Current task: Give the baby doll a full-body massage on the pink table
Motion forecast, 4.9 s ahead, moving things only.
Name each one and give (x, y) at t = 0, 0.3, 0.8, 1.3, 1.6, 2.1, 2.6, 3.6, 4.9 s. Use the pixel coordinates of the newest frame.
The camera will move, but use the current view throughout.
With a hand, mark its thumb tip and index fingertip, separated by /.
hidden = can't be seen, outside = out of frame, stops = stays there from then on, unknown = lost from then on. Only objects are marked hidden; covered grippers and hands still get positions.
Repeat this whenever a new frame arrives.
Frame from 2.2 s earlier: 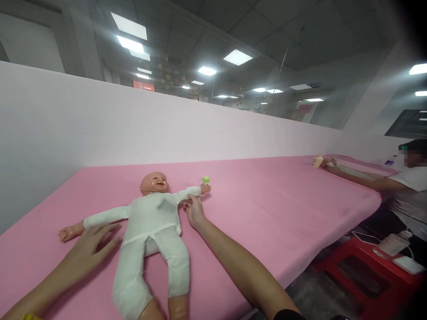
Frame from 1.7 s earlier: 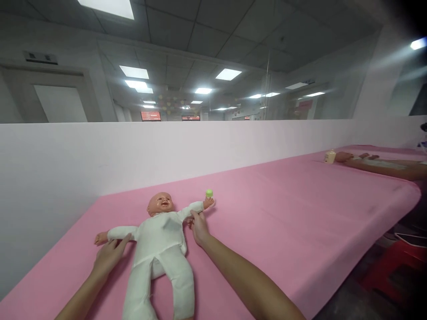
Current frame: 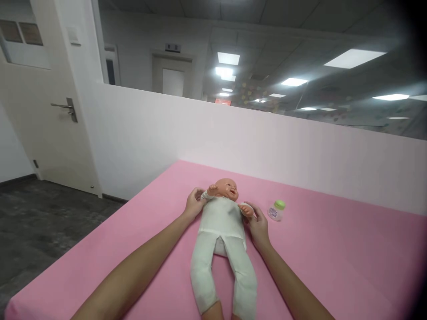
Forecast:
left hand: (211, 198)/(206, 193) (209, 196)/(209, 192) (209, 194)/(208, 193) (208, 195)/(203, 202) (207, 195)/(202, 188) (208, 195)/(208, 189) stops
right hand: (246, 210)/(246, 204) (248, 208)/(246, 206) (249, 205)/(251, 213) (250, 204)/(250, 214) (252, 204)/(252, 206) (253, 204)/(255, 213) (253, 205)/(256, 204) (250, 206)/(254, 202) (251, 205)/(250, 200)

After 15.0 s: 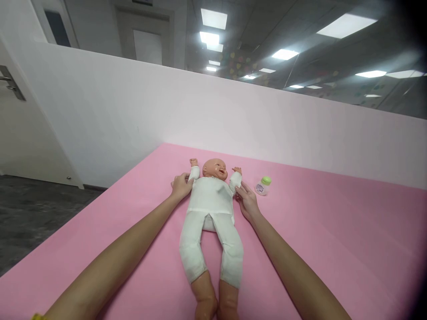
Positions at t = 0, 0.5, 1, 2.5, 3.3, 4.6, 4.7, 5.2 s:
right hand: (236, 187)/(238, 179) (237, 186)/(237, 183) (238, 184)/(237, 186) (235, 190)/(236, 186) (236, 188)/(237, 185) (238, 183)/(240, 194) (238, 184)/(240, 193) (236, 187)/(237, 185)

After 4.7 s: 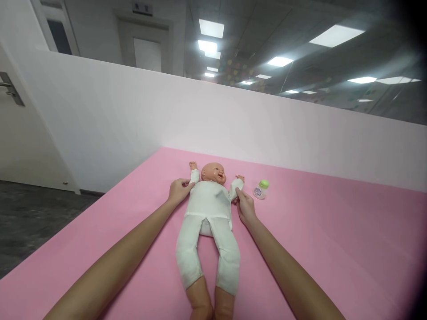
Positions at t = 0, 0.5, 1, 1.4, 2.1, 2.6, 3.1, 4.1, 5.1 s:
left hand: (195, 184)/(194, 184) (193, 184)/(192, 177) (193, 183)/(194, 179) (193, 183)/(195, 176) (194, 183)/(191, 178) (193, 184)/(193, 178) (193, 186)/(193, 181) (194, 181)/(192, 175) (193, 184)/(193, 179)
right hand: (236, 188)/(238, 197) (234, 191)/(236, 189) (233, 192)/(233, 187) (235, 189)/(234, 191) (236, 187)/(237, 196) (237, 189)/(239, 187) (234, 194)/(234, 187) (235, 188)/(238, 198) (235, 188)/(238, 198)

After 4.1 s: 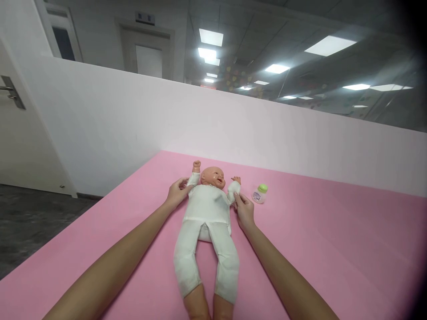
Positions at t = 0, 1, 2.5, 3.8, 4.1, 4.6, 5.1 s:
left hand: (193, 186)/(191, 179) (192, 188)/(193, 183) (193, 186)/(189, 181) (191, 189)/(190, 185) (192, 188)/(191, 186) (193, 187)/(191, 189) (191, 189)/(189, 192)
right hand: (235, 193)/(237, 203) (235, 192)/(237, 202) (233, 197)/(233, 193) (235, 193)/(236, 196) stops

